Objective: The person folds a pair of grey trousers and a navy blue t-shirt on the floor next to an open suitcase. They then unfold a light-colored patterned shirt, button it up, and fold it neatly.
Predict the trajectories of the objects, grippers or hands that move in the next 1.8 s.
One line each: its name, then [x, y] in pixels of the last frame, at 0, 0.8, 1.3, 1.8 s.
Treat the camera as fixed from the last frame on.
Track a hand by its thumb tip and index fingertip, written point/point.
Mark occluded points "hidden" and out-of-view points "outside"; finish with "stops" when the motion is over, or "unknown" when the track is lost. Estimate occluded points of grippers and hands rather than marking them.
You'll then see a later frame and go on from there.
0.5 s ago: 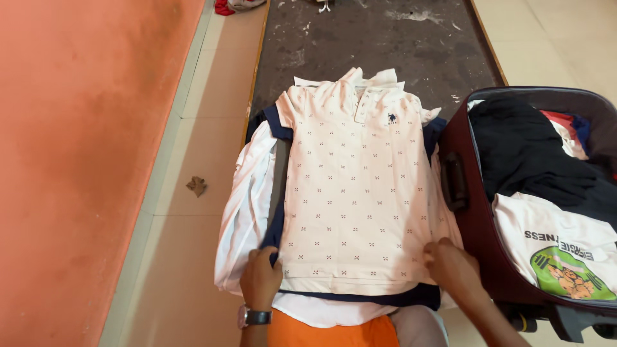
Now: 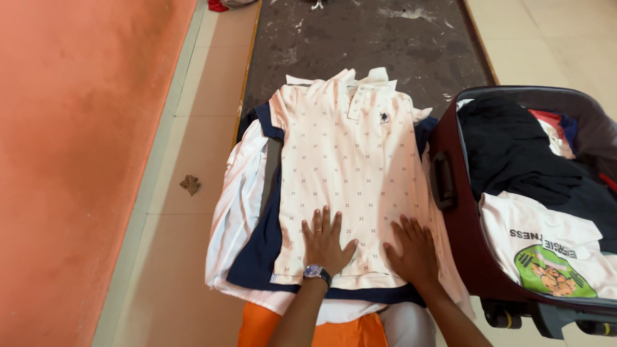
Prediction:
right hand: [387, 243]/[395, 221] [385, 244]/[393, 217] [519, 135]/[529, 141] [539, 156]/[583, 161]

